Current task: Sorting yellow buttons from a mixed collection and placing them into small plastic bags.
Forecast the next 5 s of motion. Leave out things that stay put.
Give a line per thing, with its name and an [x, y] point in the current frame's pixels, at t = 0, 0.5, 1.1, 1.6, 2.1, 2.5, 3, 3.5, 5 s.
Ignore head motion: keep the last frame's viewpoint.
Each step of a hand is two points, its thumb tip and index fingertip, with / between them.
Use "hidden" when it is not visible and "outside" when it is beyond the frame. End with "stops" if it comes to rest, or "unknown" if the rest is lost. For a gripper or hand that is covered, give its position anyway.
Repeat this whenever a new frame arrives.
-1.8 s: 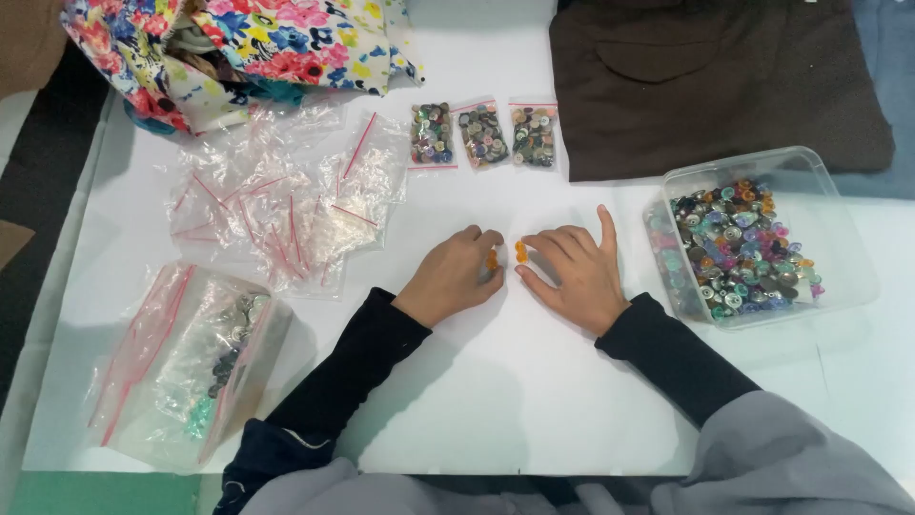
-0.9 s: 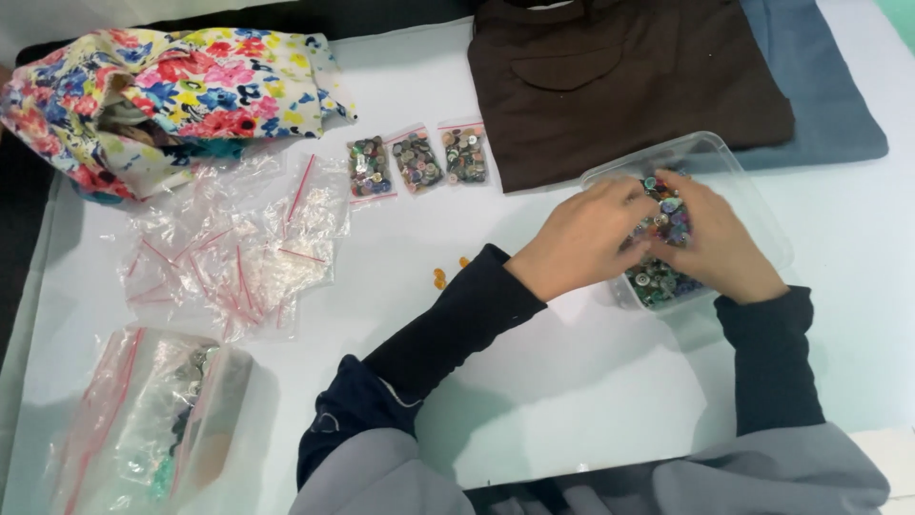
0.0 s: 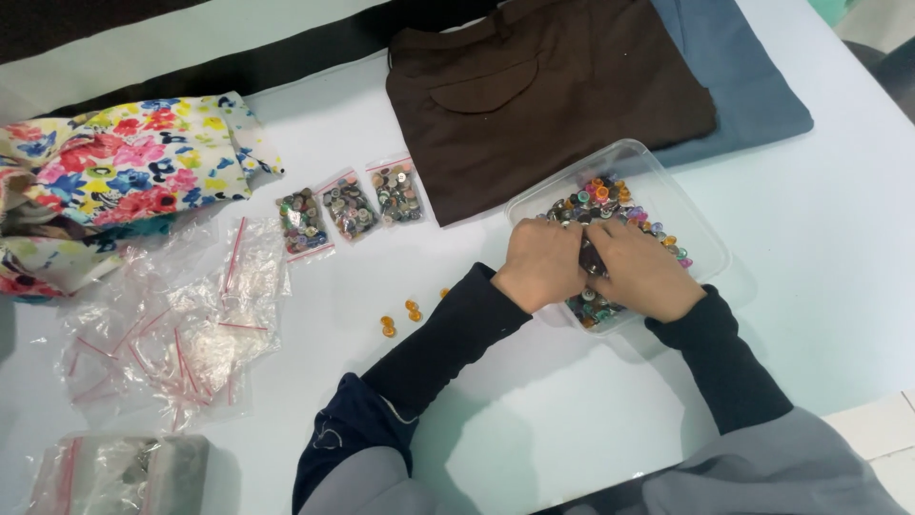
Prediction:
left hand: [574, 262]/[567, 247] [567, 234]/[568, 231] [572, 237]/[580, 226] [574, 244]/[578, 224] [583, 266]/[574, 257] [588, 259]/[578, 251] [597, 250]/[591, 230] [597, 236]/[599, 215] [336, 358]/[324, 337]
right hand: [587, 286]/[587, 238] [599, 239]/[599, 224] [604, 241]/[587, 208] [625, 215]/[609, 185] [595, 271]/[582, 234] [599, 259]/[592, 241] [604, 241]/[598, 223] [607, 229]/[602, 210] [347, 352]/[338, 337]

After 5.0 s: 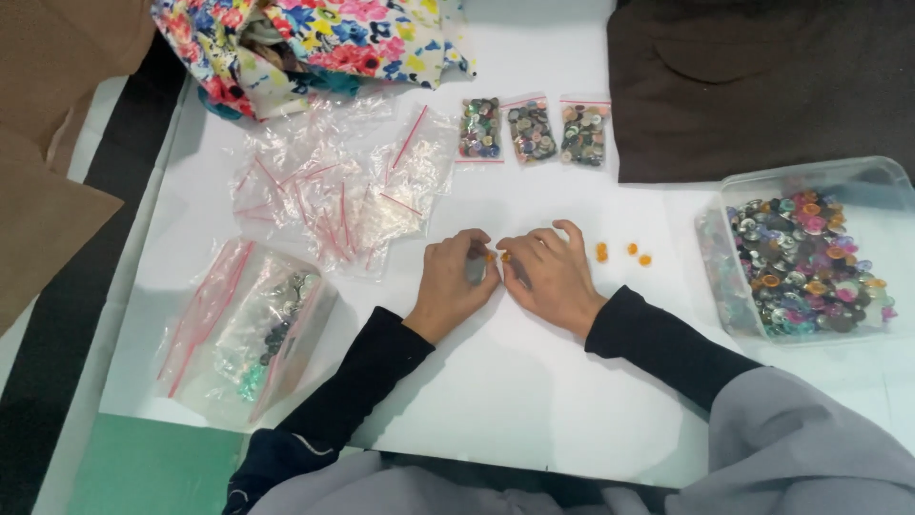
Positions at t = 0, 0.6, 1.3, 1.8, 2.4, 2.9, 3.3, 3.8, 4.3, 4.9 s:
small clear zip bag: hidden hidden hidden hidden [475, 227] [488, 236] [486, 245] [476, 254] [479, 270] [477, 271]
yellow-orange button: [490, 257] [478, 254] [512, 254] [512, 254] hidden hidden hidden hidden hidden hidden
yellow-orange button: [505, 256] [484, 252] [515, 247] [515, 247] hidden hidden hidden hidden hidden hidden
left hand: [494, 265]/[488, 242] [464, 249]/[461, 219] [427, 213]/[424, 204] [446, 221]/[434, 199] [470, 212]/[466, 199] [467, 201]/[497, 211] [477, 206]/[517, 223] [484, 209]/[520, 235] [496, 219]/[528, 253] [496, 213]/[527, 246]
right hand: [504, 265]/[501, 247] [494, 249]/[483, 230] [430, 231]/[419, 188] [427, 247]/[430, 201] [495, 225]/[508, 197] [517, 227]/[525, 215] [519, 228]/[518, 225] [510, 237]/[510, 223] stops

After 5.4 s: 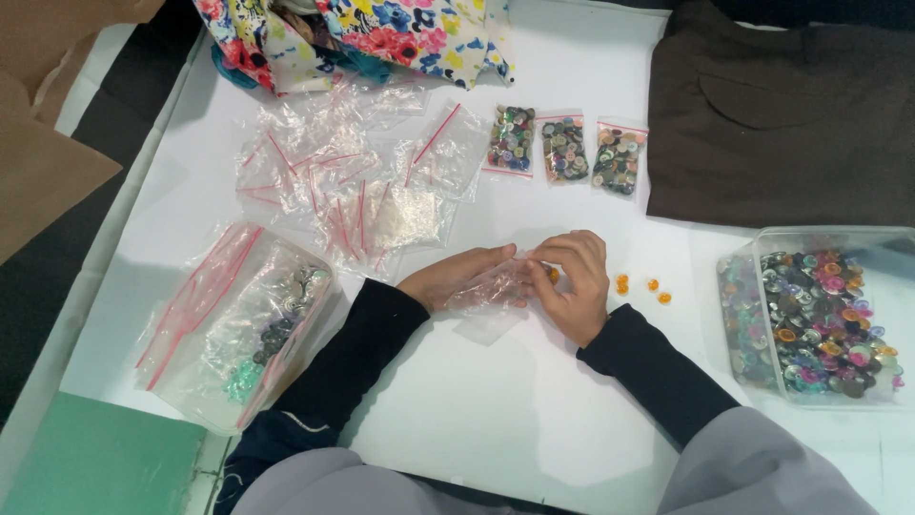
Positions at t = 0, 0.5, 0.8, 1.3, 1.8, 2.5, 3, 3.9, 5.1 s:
small clear zip bag: [492, 298] [504, 283] [524, 313] [502, 294] [492, 302] [485, 285] [485, 290] [508, 276] [515, 258]
yellow-orange button: [547, 282] [547, 282] [547, 282] [547, 282] [547, 282] [547, 282] [547, 282] [547, 282] [501, 285]
yellow-orange button: [549, 274] [549, 274] [549, 274] [549, 274] [549, 274] [549, 274] [549, 274] [549, 274] [593, 268]
left hand: [530, 241]/[548, 277] [527, 255]/[546, 273] [528, 274]/[538, 270] [517, 256]/[520, 252] [517, 275]/[536, 275] [514, 267]/[534, 270] [518, 271]/[521, 288] [515, 238]/[543, 245] [513, 214]/[553, 230]
right hand: [532, 258]/[531, 256] [544, 259]/[539, 258] [535, 267]/[531, 270] [542, 273]/[543, 279] [531, 275]/[529, 276] [513, 285]/[514, 274] [510, 295]/[512, 284] [571, 270]/[573, 259] [563, 284]/[555, 274]

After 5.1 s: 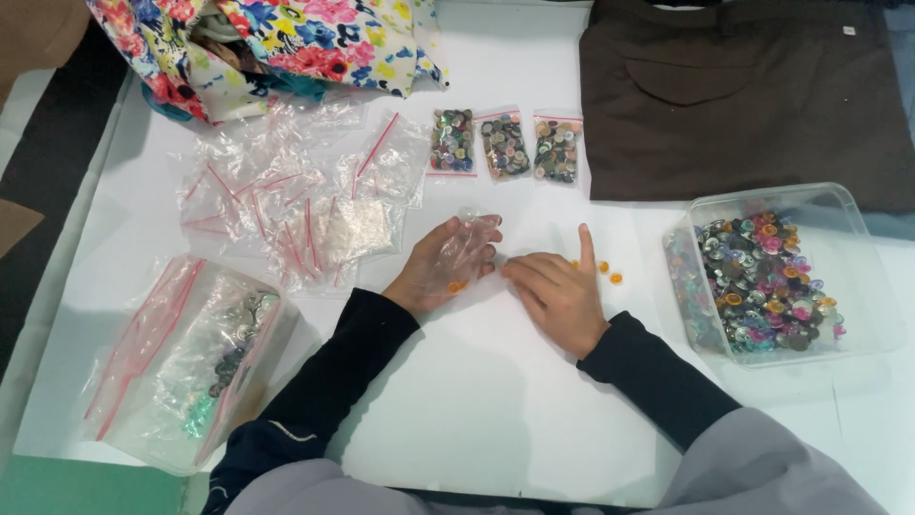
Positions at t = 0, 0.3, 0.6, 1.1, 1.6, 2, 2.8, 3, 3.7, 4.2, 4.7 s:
small clear zip bag: [462, 257] [495, 276] [493, 269] [482, 238] [490, 239] [496, 237] [526, 263] [540, 294] [512, 233] [541, 278] [547, 289]
left hand: [453, 214]/[496, 225] [515, 271]/[533, 263] [513, 250]/[533, 249] [471, 192]/[514, 203] [483, 193]/[525, 207] [491, 193]/[533, 207] [539, 237]/[569, 253] [561, 289]/[583, 298] [504, 184]/[548, 193] [560, 251]/[587, 270] [571, 273]/[591, 283]
right hand: [511, 277]/[501, 269] [550, 257]/[549, 244] [559, 261]/[540, 235] [538, 284]/[526, 277] [554, 314]/[539, 295] [570, 314]/[559, 296] [601, 287]/[604, 278] [596, 302]/[609, 295] [575, 290]/[565, 276] [608, 282]/[612, 277] [606, 296]/[593, 279]

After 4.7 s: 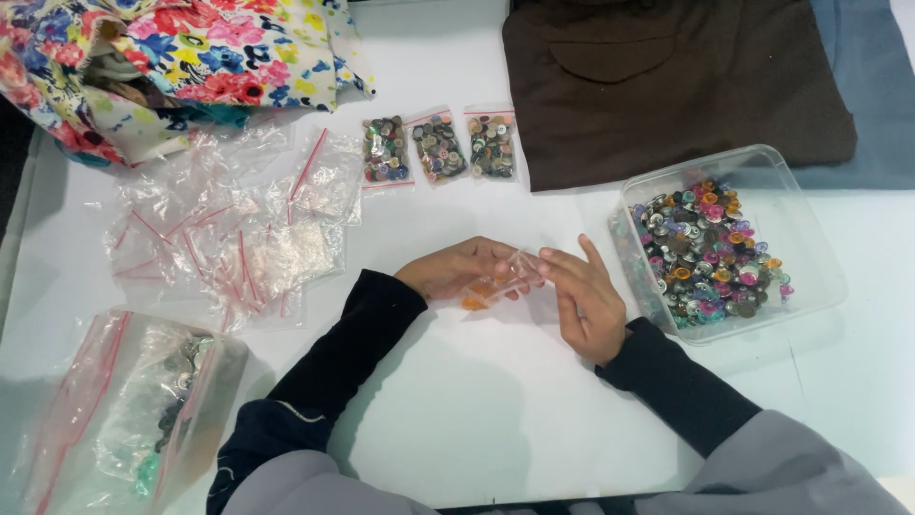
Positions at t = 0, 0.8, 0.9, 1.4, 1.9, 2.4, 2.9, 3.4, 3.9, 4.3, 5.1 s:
small clear zip bag: [496, 283] [496, 273] [501, 281] [500, 289] [524, 251] [558, 217] [571, 226] [567, 220] [571, 215] [577, 214] [574, 235]
left hand: [515, 265]/[541, 271] [513, 249]/[539, 257] [523, 271]/[546, 275] [529, 284]/[552, 295] [510, 218]/[560, 222] [543, 236]/[542, 231] [551, 245]/[547, 226] [553, 245]/[550, 242] [554, 259]/[552, 245] [553, 255]/[552, 231] [548, 251]/[556, 244]
right hand: [556, 283]/[540, 267] [557, 260]/[561, 249] [554, 270]/[564, 260] [547, 289]/[540, 279] [528, 277]/[536, 254] [566, 231]/[562, 234] [568, 234]/[569, 230] [571, 233]/[570, 234] [576, 229]/[572, 230] [565, 242]/[575, 226] [564, 248]/[573, 241]

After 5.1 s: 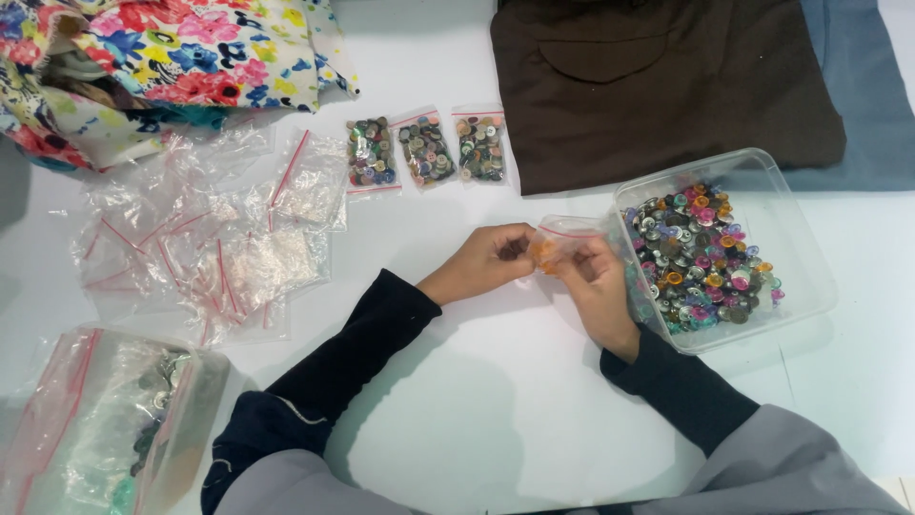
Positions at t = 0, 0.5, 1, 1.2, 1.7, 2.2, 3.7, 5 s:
small clear zip bag: [563, 245] [562, 228] [569, 231] [569, 233] [565, 249] [563, 248] [555, 226] [546, 229]
left hand: [537, 262]/[545, 255] [534, 251]/[543, 249] [540, 252]/[545, 248] [537, 252]/[542, 246] [538, 249]/[543, 240] [536, 249]/[543, 233] [545, 258]/[542, 250] [546, 271]/[541, 256]
right hand: [554, 258]/[562, 251] [563, 244]/[562, 238] [549, 252]/[557, 233] [548, 255]/[559, 233] [549, 253]/[559, 228] [538, 252]/[548, 234] [574, 234]/[567, 235] [557, 248]/[554, 241]

